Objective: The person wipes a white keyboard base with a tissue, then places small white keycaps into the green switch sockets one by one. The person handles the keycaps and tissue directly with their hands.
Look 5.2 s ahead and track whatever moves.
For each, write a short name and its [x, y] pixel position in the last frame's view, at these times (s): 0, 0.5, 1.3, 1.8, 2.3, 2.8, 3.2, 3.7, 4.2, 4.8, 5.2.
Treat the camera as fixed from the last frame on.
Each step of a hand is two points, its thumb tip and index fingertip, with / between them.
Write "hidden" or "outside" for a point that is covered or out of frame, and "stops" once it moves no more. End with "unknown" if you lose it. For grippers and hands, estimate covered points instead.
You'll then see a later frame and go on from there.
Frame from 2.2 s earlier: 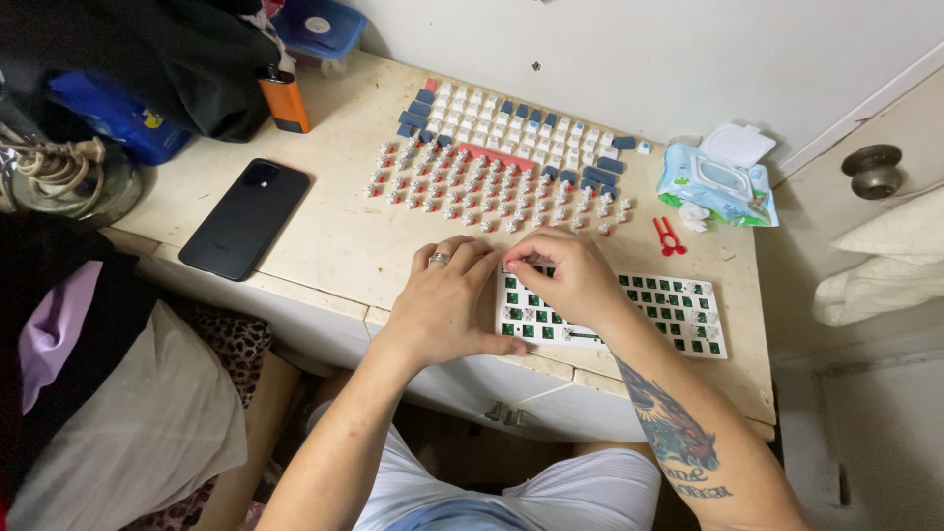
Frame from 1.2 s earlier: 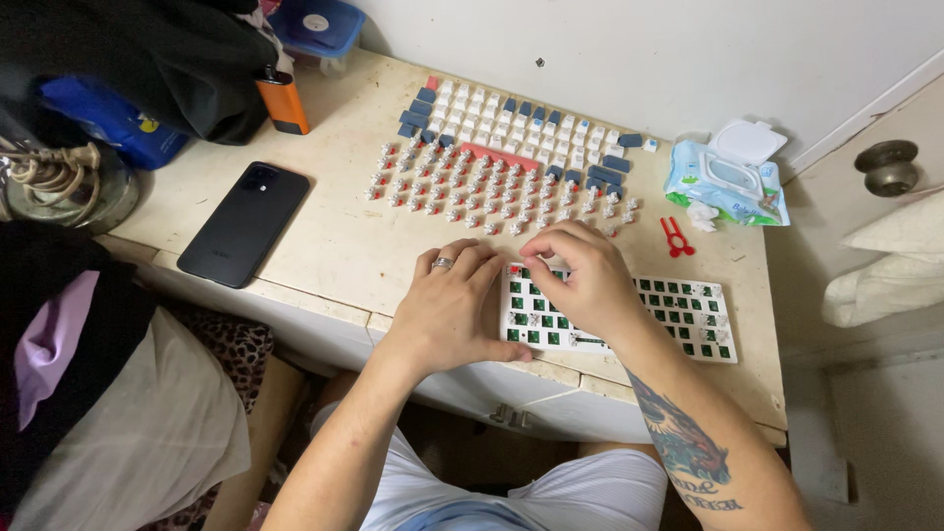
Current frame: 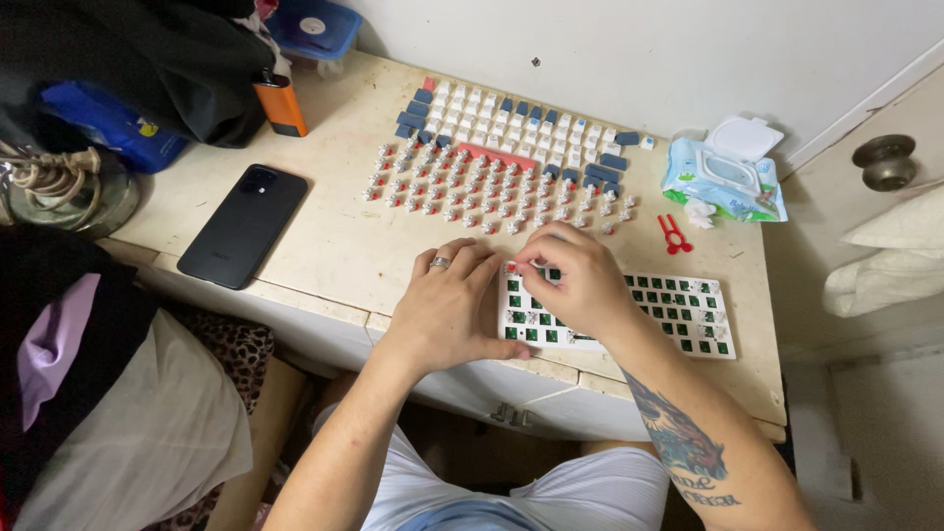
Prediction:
white and red keyboard switch: hidden hidden hidden hidden hidden hidden hidden hidden hidden [479, 158] [537, 252]
left hand: [524, 362]/[498, 257] [524, 362]/[497, 255] [521, 365]/[494, 260] [521, 365]/[510, 264] [470, 265]/[440, 191] [367, 135]/[362, 121] [373, 140]/[366, 127] [370, 144]/[368, 133] [369, 146]/[367, 133] [423, 174]/[415, 152] [530, 313]/[509, 226]
right hand: [521, 269]/[523, 261] [512, 272]/[516, 264] [518, 263]/[516, 260] [517, 263]/[516, 254] [498, 258]/[493, 243] [424, 131]/[418, 128] [410, 128]/[407, 121] [411, 131]/[402, 124] [411, 130]/[404, 122] [483, 165]/[474, 152] [534, 264]/[535, 247]

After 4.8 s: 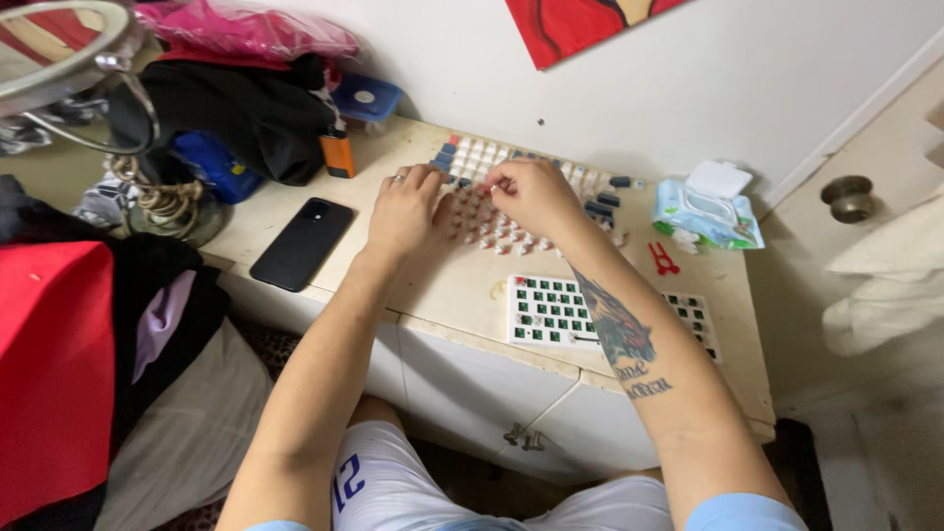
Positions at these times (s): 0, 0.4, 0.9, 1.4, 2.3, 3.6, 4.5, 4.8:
white and red keyboard switch: [493, 189] [538, 260] [541, 271] [529, 274] [533, 278] [525, 278] [531, 277] [533, 276]
left hand: [449, 200]/[443, 184] [530, 304]/[514, 236] [531, 349]/[521, 241] [533, 349]/[518, 239] [534, 350]/[517, 255] [535, 353]/[516, 247] [499, 290]/[514, 276] [498, 292]/[515, 268]
right hand: [496, 194]/[490, 184] [536, 269]/[537, 257] [541, 275]/[536, 262] [538, 279]/[534, 269] [537, 283]/[539, 276] [528, 288]/[531, 283] [538, 276]/[535, 270] [539, 273]/[534, 267]

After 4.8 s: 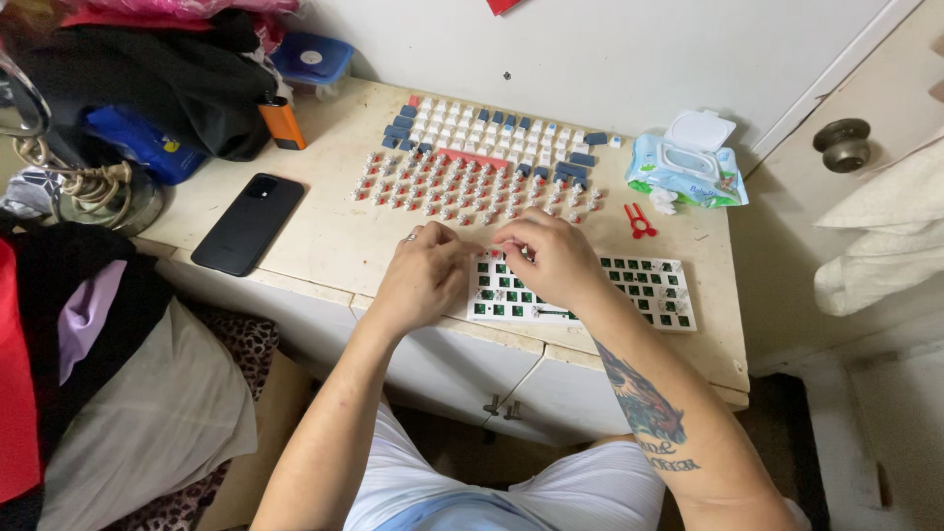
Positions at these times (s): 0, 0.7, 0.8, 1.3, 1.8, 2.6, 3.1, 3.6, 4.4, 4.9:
white and red keyboard switch: hidden hidden hidden hidden hidden hidden hidden hidden [435, 162] [505, 231]
left hand: [459, 271]/[477, 244] [462, 261]/[463, 241] [463, 263]/[462, 242] [461, 261]/[462, 237] [403, 180]/[374, 136] [417, 203]/[382, 138] [428, 199]/[389, 142] [416, 186]/[379, 141] [427, 207]/[392, 144] [502, 295]/[488, 231]
right hand: [505, 248]/[499, 241] [501, 253]/[498, 239] [501, 253]/[498, 238] [500, 254]/[499, 236] [468, 221]/[463, 195] [426, 142]/[415, 139] [423, 142]/[409, 140] [420, 139]/[410, 140] [438, 168]/[432, 158] [512, 234]/[507, 225]

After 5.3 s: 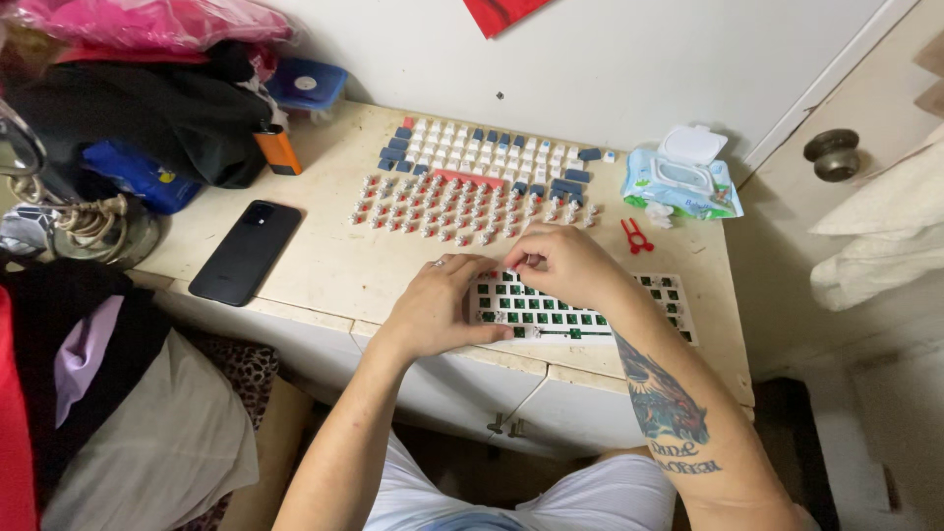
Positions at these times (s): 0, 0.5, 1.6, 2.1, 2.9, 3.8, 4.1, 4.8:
left hand: [503, 339]/[492, 267] [505, 340]/[492, 263] [511, 350]/[494, 266] [509, 352]/[493, 264] [504, 350]/[496, 279] [477, 280]/[472, 274] [489, 280]/[484, 270] [500, 284]/[492, 274]

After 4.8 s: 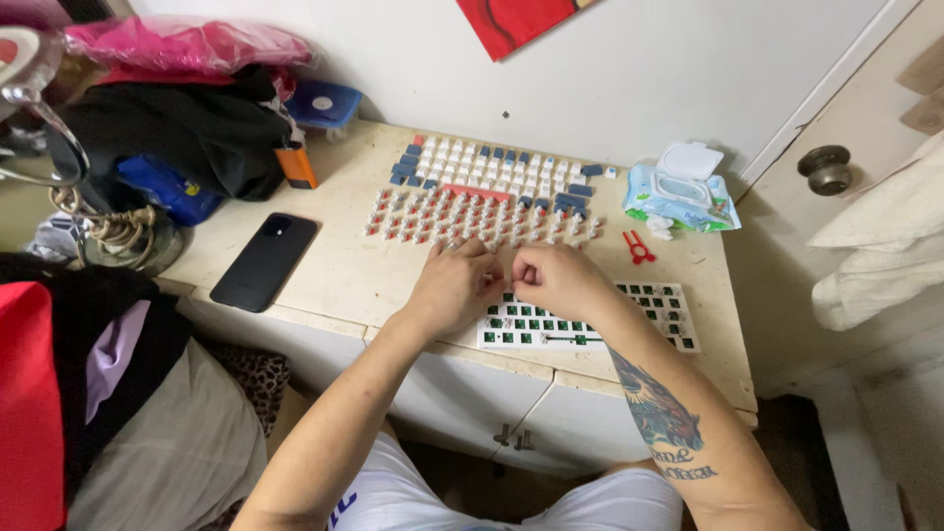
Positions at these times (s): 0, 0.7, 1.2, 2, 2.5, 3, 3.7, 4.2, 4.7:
white and red keyboard switch: hidden hidden hidden [442, 165] [501, 215] [532, 281] stops
left hand: [502, 291]/[494, 282] [433, 226]/[396, 185] [419, 210]/[389, 186] [417, 211]/[388, 188] [494, 258]/[475, 220] [529, 350]/[502, 265] stops
right hand: [516, 289]/[521, 282] [442, 195]/[440, 191] [441, 190]/[436, 180] [440, 181]/[444, 175] [503, 226]/[499, 218] [536, 287]/[533, 276] stops

